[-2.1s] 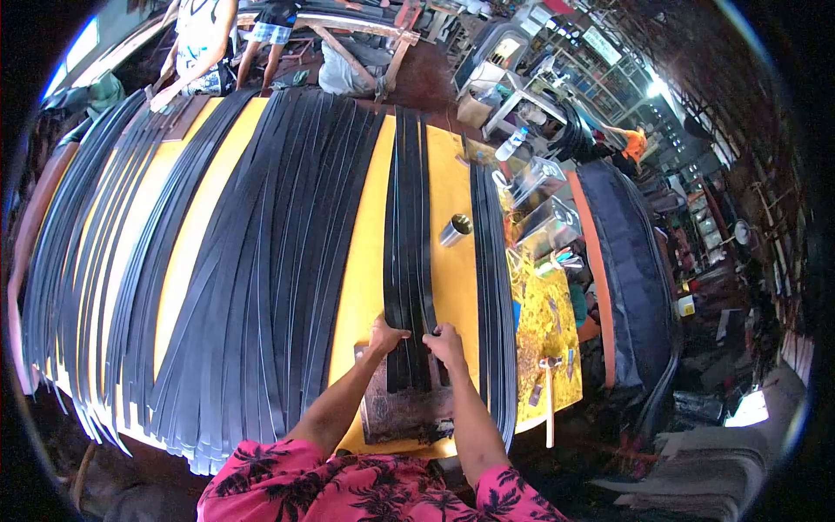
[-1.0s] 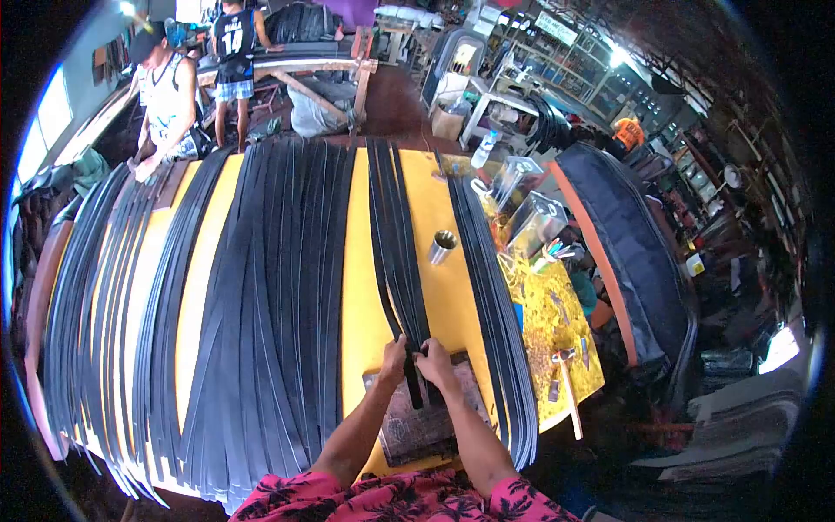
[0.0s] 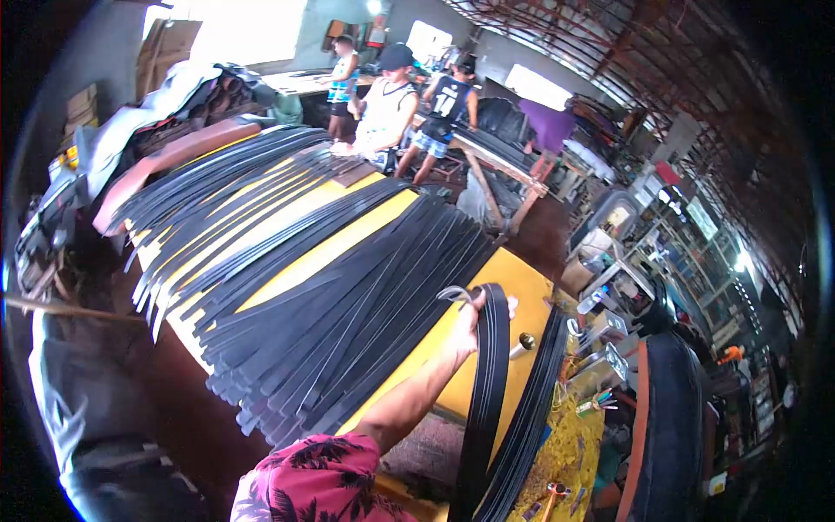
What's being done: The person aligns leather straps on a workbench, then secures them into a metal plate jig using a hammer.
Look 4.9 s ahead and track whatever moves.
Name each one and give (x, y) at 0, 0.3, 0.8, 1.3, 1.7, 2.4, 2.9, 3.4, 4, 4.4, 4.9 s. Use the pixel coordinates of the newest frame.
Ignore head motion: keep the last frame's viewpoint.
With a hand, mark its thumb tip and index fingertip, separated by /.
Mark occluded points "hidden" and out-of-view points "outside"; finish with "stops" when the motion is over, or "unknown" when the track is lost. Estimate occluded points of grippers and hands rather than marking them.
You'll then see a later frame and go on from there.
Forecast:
bundle of black leather straps: (489, 378) (417, 379) (145, 464) (94, 503) (99, 496) (107, 480) (102, 479) (103, 478) hidden hidden hidden
bundle of black leather straps: (541, 398) (541, 398) (541, 398) (541, 398) (541, 398) (541, 398) (541, 398) (541, 398) (541, 398) (541, 398) (518, 437)
left hand: (482, 291)/(507, 297) (365, 260)/(408, 255) unknown
right hand: (459, 496)/(468, 483) outside/(467, 510) outside (214, 521)/(203, 501) (139, 492)/(128, 478) (152, 471)/(147, 460) (177, 458)/(179, 454) (323, 512)/(325, 511) (444, 509)/(443, 505) (494, 515)/(511, 518) outside/(504, 521)

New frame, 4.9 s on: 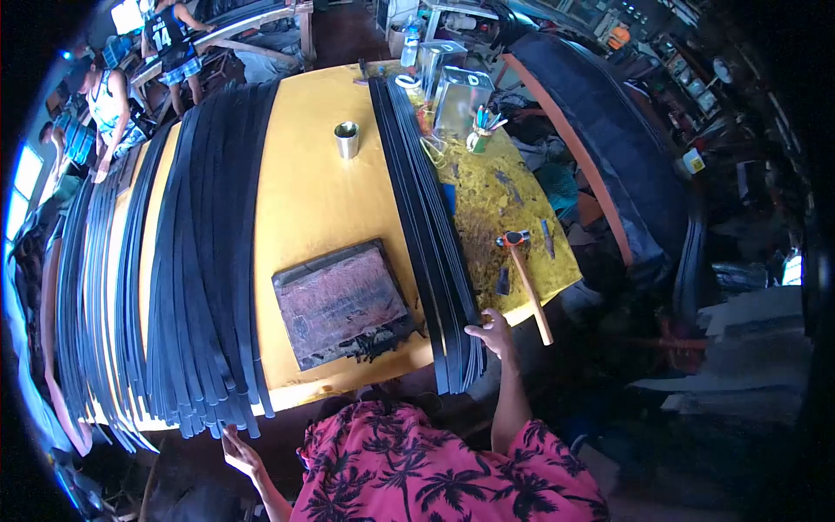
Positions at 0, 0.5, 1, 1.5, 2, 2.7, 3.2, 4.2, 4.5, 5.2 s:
bundle of black leather straps: (437, 215) (432, 207) (439, 230) (481, 258) (365, 155) (306, 214) (304, 206) (300, 192) (305, 194) (308, 185)
left hand: (224, 431)/(231, 428) (201, 355)/(216, 354) (439, 229)/(470, 248) (471, 178)/(495, 184) outside (299, 296)/(296, 287) (310, 268)/(328, 272) (308, 272)/(319, 275) (315, 281)/(322, 283) (305, 251)/(305, 253)
right hand: (465, 330)/(485, 311) (473, 324)/(482, 318) (482, 364)/(505, 342) (498, 456)/(506, 435) (423, 457)/(430, 442) (317, 335)/(325, 320) (333, 328)/(345, 317) (347, 304)/(365, 288) (368, 320)/(374, 315) (317, 247)/(320, 242)

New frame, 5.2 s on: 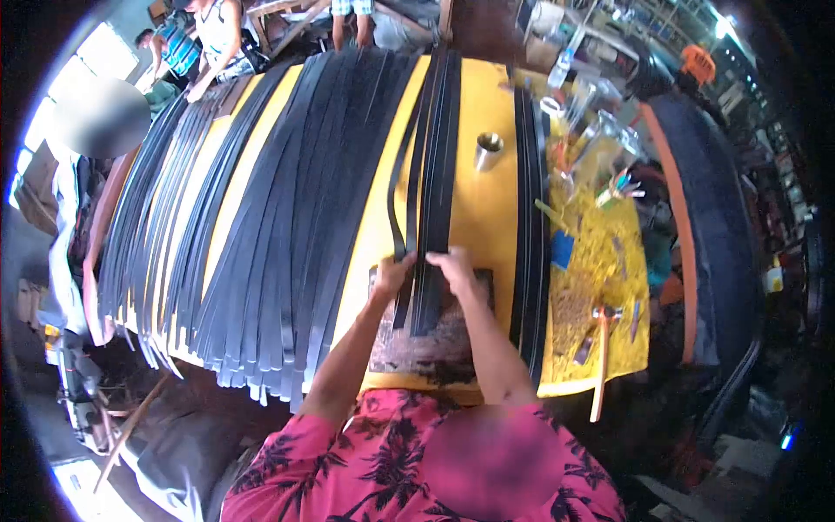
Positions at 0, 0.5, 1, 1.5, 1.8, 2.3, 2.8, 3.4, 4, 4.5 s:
left hand: (416, 259)/(414, 259) (425, 264)/(416, 268) (415, 246)/(415, 266) (416, 275)/(388, 245) (451, 325)/(444, 283) (448, 335)/(446, 290) (420, 340)/(421, 295) (425, 333)/(422, 293) (422, 334)/(429, 303) (343, 343)/(333, 316)
right hand: (428, 258)/(431, 252) (440, 253)/(445, 241) (454, 256)/(455, 251) (465, 266)/(474, 261) (467, 261)/(480, 255) (468, 263)/(487, 252) (434, 337)/(434, 302) unknown

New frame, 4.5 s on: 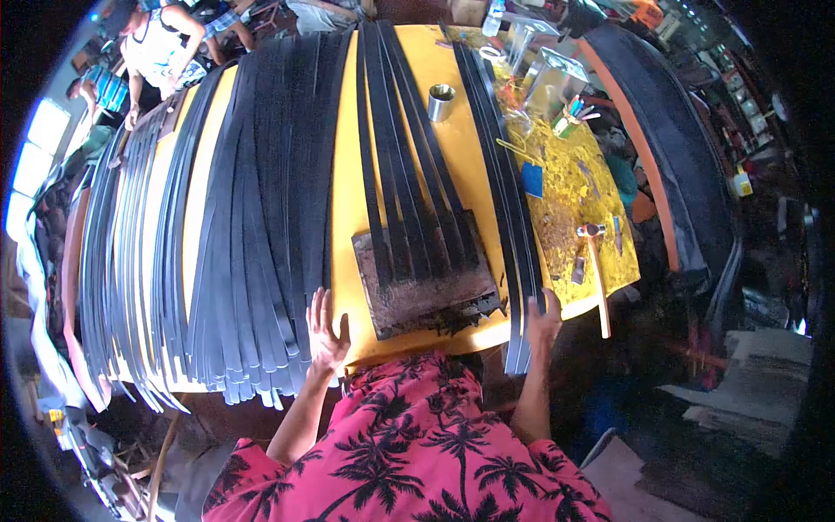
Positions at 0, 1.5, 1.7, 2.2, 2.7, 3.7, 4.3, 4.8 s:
red-headed hammer with wooden handle: (598, 275) (598, 261) (593, 255) (596, 272) (446, 337) (443, 337) (431, 324) (413, 321)
small metal punch: (578, 269) (482, 267) (439, 288) (357, 290) (385, 260) (384, 264) (390, 276) (393, 281)
left hand: (345, 316)/(328, 290) (513, 277)/(504, 272) (467, 295)/(460, 288) (379, 292)/(377, 287) (390, 272)/(388, 264) (390, 278)/(388, 268) (387, 288)/(385, 273) (385, 291)/(386, 275)
right hand: (531, 298)/(545, 288) (593, 260)/(611, 254) (586, 257)/(601, 251) (586, 260)/(585, 269) (431, 334)/(443, 336) (429, 334)/(442, 337) (417, 330)/(432, 320) (401, 322)/(416, 316)

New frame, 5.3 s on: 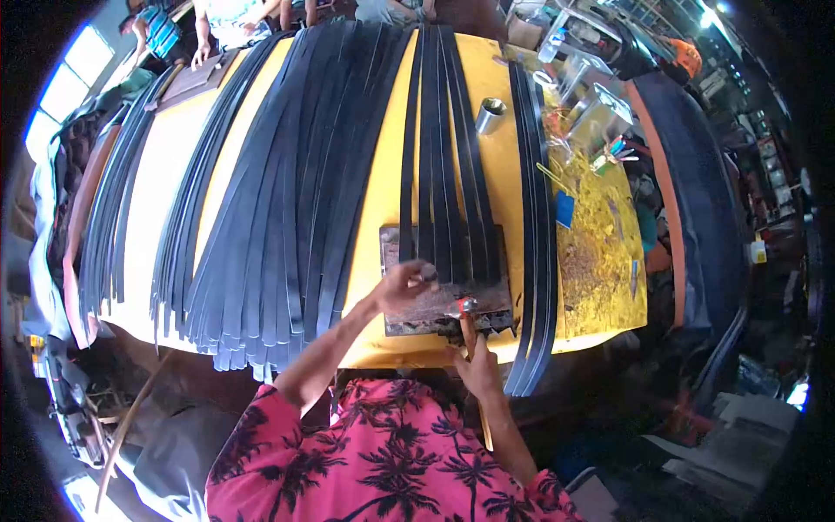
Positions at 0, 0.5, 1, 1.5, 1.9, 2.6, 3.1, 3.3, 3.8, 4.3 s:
red-headed hammer with wooden handle: (474, 350) (471, 347) (470, 347) (491, 321) (457, 314) (484, 352) (486, 353) (486, 354) (575, 322) (499, 324)
small metal punch: (427, 274) (425, 259) (425, 260) (426, 273) (424, 275) (444, 261) (445, 263) (443, 264) (445, 277) (457, 297)
left hand: (432, 287)/(432, 280) (433, 270)/(431, 264) (431, 272)/(432, 264) (425, 282)/(431, 269) (428, 285)/(430, 270) (453, 270)/(447, 265) (450, 273)/(447, 268) (450, 275)/(447, 267) (449, 286)/(448, 274) (465, 303)/(466, 293)
right hand: (447, 350)/(473, 337) (451, 347)/(473, 344) (452, 345)/(473, 337) (476, 331)/(486, 321) (442, 318)/(459, 313) (463, 353)/(491, 339) (466, 353)/(487, 347) (467, 352)/(487, 348) (542, 332)/(542, 320) (468, 324)/(495, 309)

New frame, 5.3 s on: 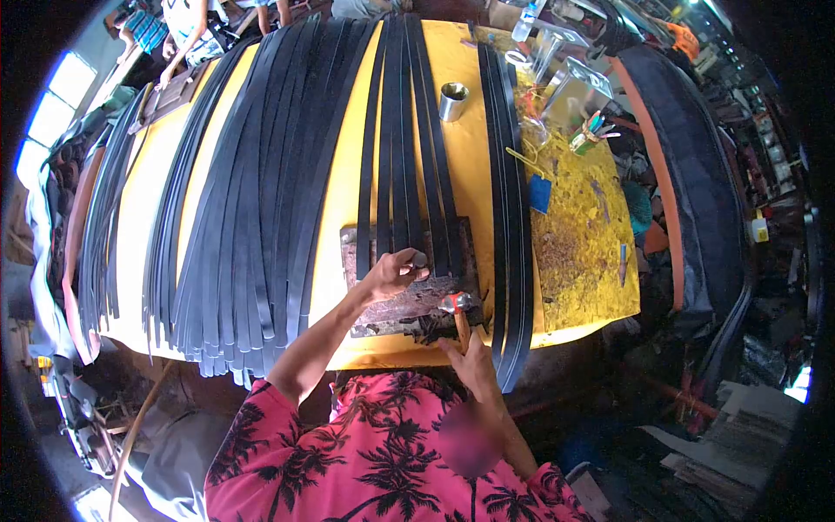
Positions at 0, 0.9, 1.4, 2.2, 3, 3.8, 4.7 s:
red-headed hammer with wooden handle: (465, 339) (442, 322) (484, 341) (484, 339) (547, 315) (499, 334) (496, 332)
small metal punch: (417, 262) (417, 281) (434, 292) (442, 255) (443, 270) (450, 296) (460, 258)
left hand: (425, 273)/(422, 263) (420, 292)/(423, 269) (442, 299)/(443, 290) (451, 267)/(444, 258) (439, 285)/(449, 267) (458, 303)/(458, 294) (466, 270)/(463, 261)
right hand: (440, 344)/(467, 336) (436, 325)/(448, 313) (458, 344)/(483, 328) (465, 341)/(485, 332) (518, 333)/(517, 318) (473, 336)/(496, 326) (483, 333)/(497, 328)

